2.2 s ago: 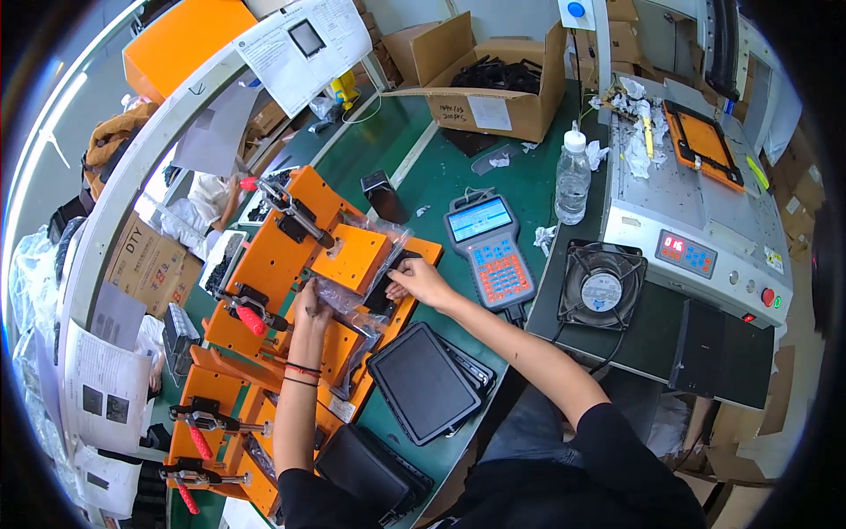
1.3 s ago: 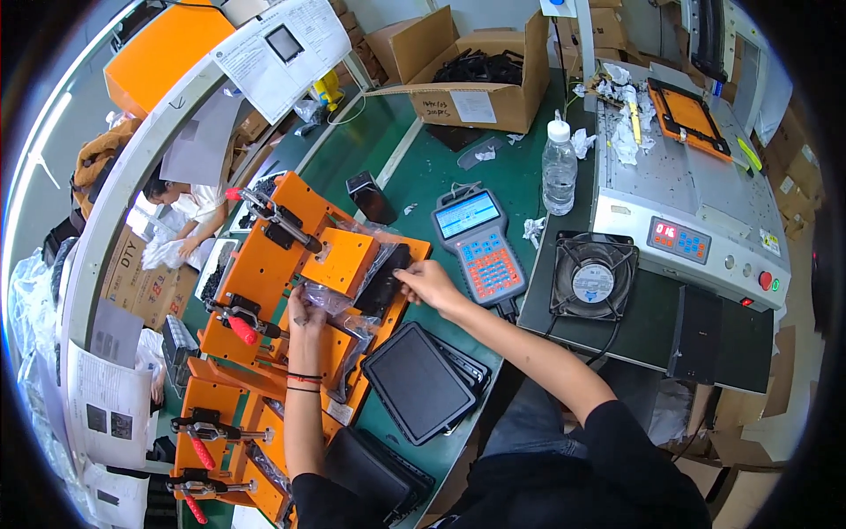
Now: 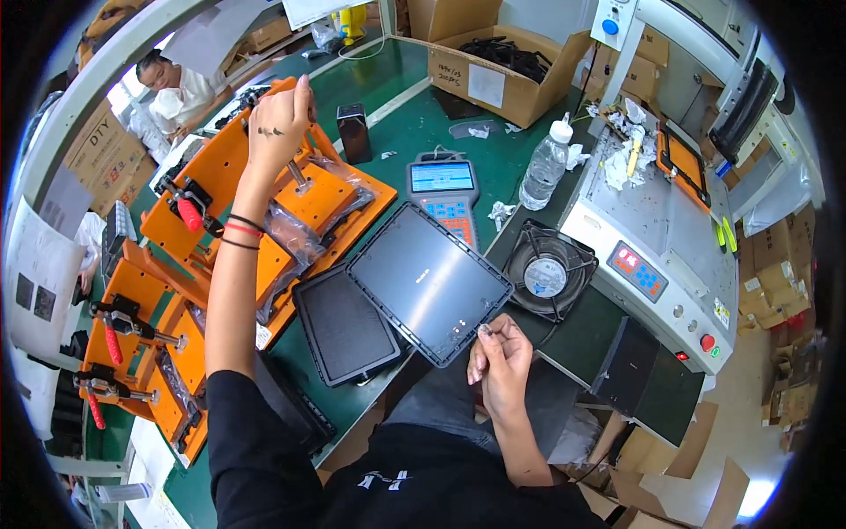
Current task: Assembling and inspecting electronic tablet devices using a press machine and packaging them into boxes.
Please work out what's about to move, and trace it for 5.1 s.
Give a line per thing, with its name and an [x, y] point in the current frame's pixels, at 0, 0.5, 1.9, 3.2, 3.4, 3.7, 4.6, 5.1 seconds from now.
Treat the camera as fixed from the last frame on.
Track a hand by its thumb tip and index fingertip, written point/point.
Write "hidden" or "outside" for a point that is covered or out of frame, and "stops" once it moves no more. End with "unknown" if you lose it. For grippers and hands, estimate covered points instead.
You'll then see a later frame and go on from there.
black tablet back cover: [428, 283] [419, 302] [365, 329] [351, 327] [356, 323] [353, 331] hidden hidden
red-handled toggle clamp: [287, 103] [282, 119] stops
left hand: [310, 81]/[307, 110] [332, 173]/[331, 159] [332, 249]/[317, 262] [309, 310]/[331, 313] [312, 309]/[335, 309] [304, 314]/[320, 312] [286, 273]/[299, 242] [579, 205]/[567, 167]
right hand: [486, 328]/[490, 337] [469, 328]/[470, 336] [372, 364]/[378, 369] [386, 281]/[365, 262] [386, 290]/[368, 262] [379, 293]/[356, 266] [579, 437]/[588, 411] outside

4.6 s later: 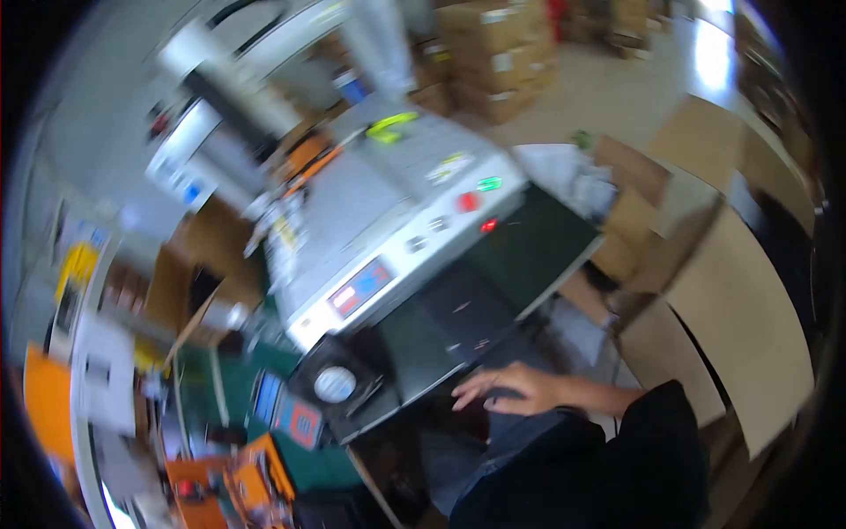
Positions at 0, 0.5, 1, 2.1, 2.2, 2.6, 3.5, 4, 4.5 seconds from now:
black plastic tablet frame: hidden hidden hidden [778, 164] [791, 136] [493, 150] [416, 354] [424, 167] [435, 131]
left hand: outside/[261, 524] [281, 342]/[259, 331] [295, 235]/[271, 213] [328, 242]/[299, 232] [324, 240]/[296, 231] [294, 234]/[294, 228] [305, 311]/[336, 292] [309, 272]/[307, 271] [313, 275]/[304, 267]
right hand: [491, 407]/[463, 395] [748, 198]/[749, 195] [738, 214]/[747, 204] [773, 151]/[779, 142] [777, 140]/[782, 128] [534, 204]/[507, 196] [496, 375]/[459, 375] [474, 201]/[457, 189] [455, 150]/[453, 141]

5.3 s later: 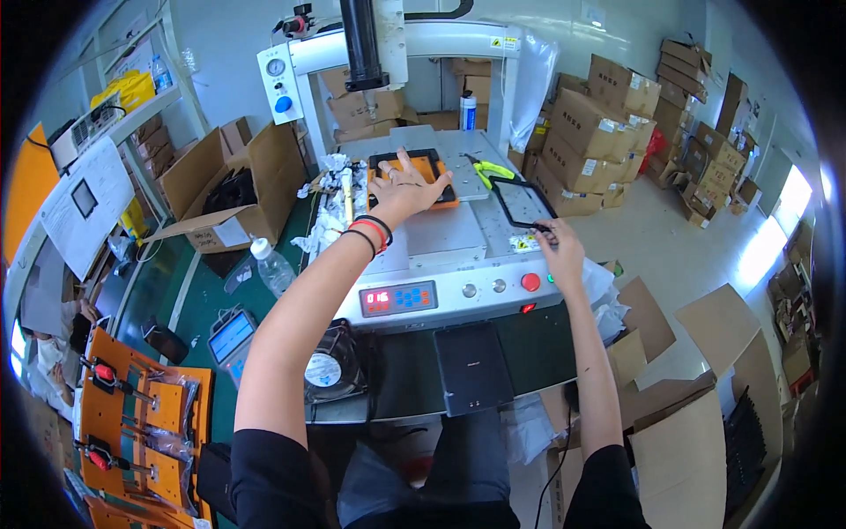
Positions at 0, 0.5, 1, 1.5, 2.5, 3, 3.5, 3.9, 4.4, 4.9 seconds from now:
black plastic tablet frame: [524, 204] [526, 199] [385, 190] [401, 204] [394, 195] stops
black plastic tablet frame: [411, 177] [409, 160] [588, 330] [409, 444] [338, 461] [347, 459] [355, 457] [349, 441] [431, 432] [478, 453]
yellow stick with tissue tip: [348, 197] [348, 197] [348, 197] [348, 197] [359, 166] [359, 133] [334, 179] [347, 196] stops
left hand: [448, 176]/[393, 151] [449, 172]/[386, 131] [602, 357]/[448, 246] [438, 471]/[370, 401] [346, 478]/[334, 437] unknown
right hand: [539, 234]/[542, 225] [543, 226]/[544, 218] [394, 223]/[400, 214] [414, 217]/[417, 211] [360, 168]/[375, 159] [366, 136]/[381, 127] [329, 193]/[346, 181] [547, 284]/[557, 257] [500, 372]/[508, 318] [543, 420]/[474, 344]

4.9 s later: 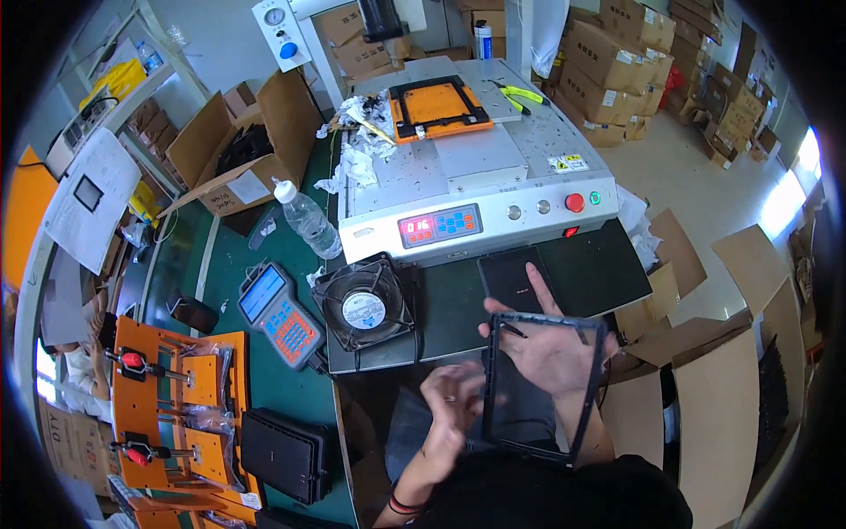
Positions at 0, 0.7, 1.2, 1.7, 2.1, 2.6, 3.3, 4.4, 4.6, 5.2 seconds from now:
black plastic tablet frame: [542, 387] [453, 404] [430, 382] [428, 380] [430, 379] [434, 381] [475, 375] outside outside outside
black tablet back panel: [516, 284] [522, 296] [531, 292] [443, 381] [444, 375] [433, 376] [476, 376] outside outside outside
left hand: [475, 426]/[472, 368] [384, 429]/[498, 380] [384, 402]/[464, 349] [403, 410]/[449, 372] [409, 408]/[454, 371] [403, 401]/[450, 367] [455, 397]/[427, 360] outside unknown
right hand: [608, 347]/[526, 270] [539, 350]/[538, 310] [567, 321]/[549, 299] [476, 406]/[462, 394] [474, 398]/[461, 385] [467, 415]/[453, 388] [502, 394]/[500, 362] outside outside outside

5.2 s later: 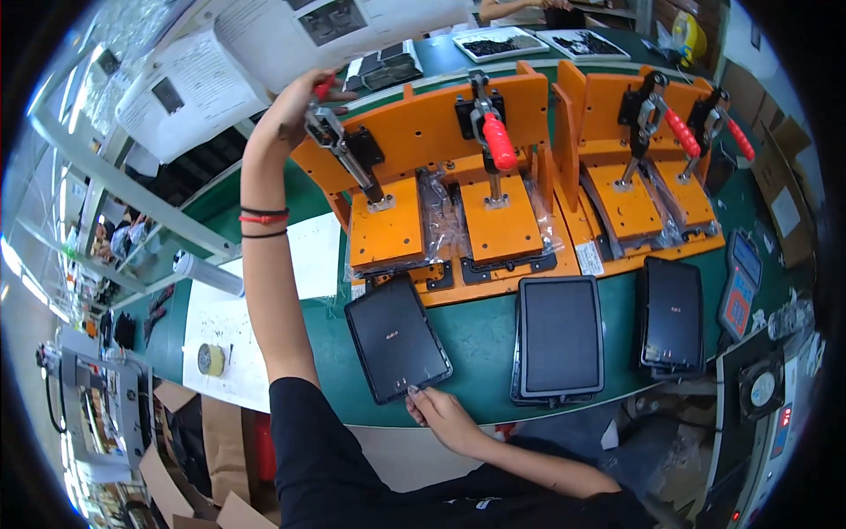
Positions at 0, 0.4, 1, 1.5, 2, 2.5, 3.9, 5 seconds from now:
black plastic tablet frame: [398, 337] [411, 279] stops
black tablet back panel: [398, 337] [411, 279] stops
left hand: [324, 67]/[340, 76] [293, 200]/[299, 209] [342, 218]/[343, 238] [349, 218]/[348, 225] [348, 220]/[345, 226] [349, 218]/[341, 225] [341, 206]/[352, 209] [333, 212]/[354, 211]
right hand: [413, 390]/[410, 410] [412, 293]/[406, 317] [414, 291]/[404, 313] [406, 277]/[401, 302] [403, 277]/[411, 294] [390, 273]/[397, 285] [403, 273]/[397, 289] [403, 289]/[400, 304]

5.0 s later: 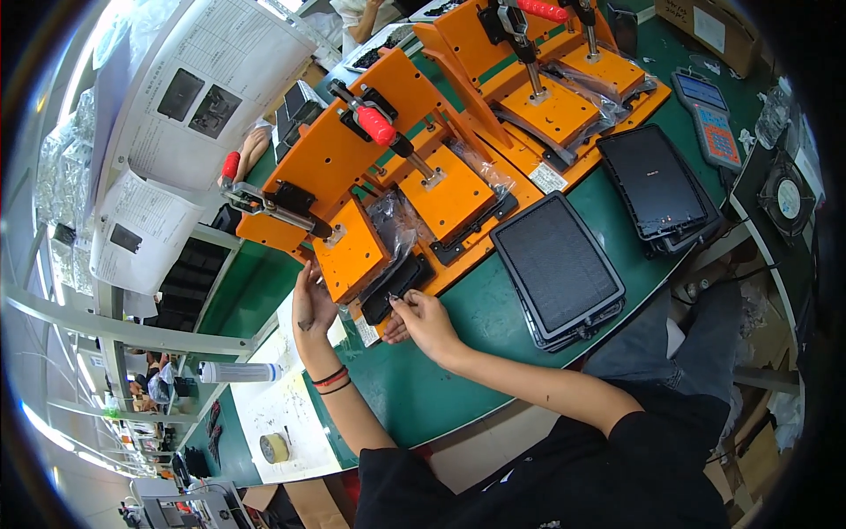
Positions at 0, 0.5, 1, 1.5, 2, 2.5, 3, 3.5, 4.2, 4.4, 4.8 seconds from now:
black plastic tablet frame: [394, 286] [393, 286] [396, 290] [433, 351] [452, 354] [452, 354] hidden hidden hidden hidden hidden
black tablet back panel: [394, 286] [393, 286] [396, 290] [433, 351] [452, 354] [452, 354] hidden hidden hidden hidden hidden
left hand: [308, 266]/[326, 256] [299, 263]/[328, 246] [305, 261]/[315, 237] [255, 297]/[258, 296] [163, 171]/[196, 140] [266, 215]/[262, 209] [797, 279]/[793, 258] [790, 290]/[796, 275] [789, 289]/[798, 275] [802, 286]/[805, 276] unknown
right hand: [394, 300]/[399, 315] [401, 296]/[407, 308] [400, 304]/[403, 320] [461, 396]/[459, 406] [482, 428]/[466, 415] [575, 391]/[554, 398] unknown

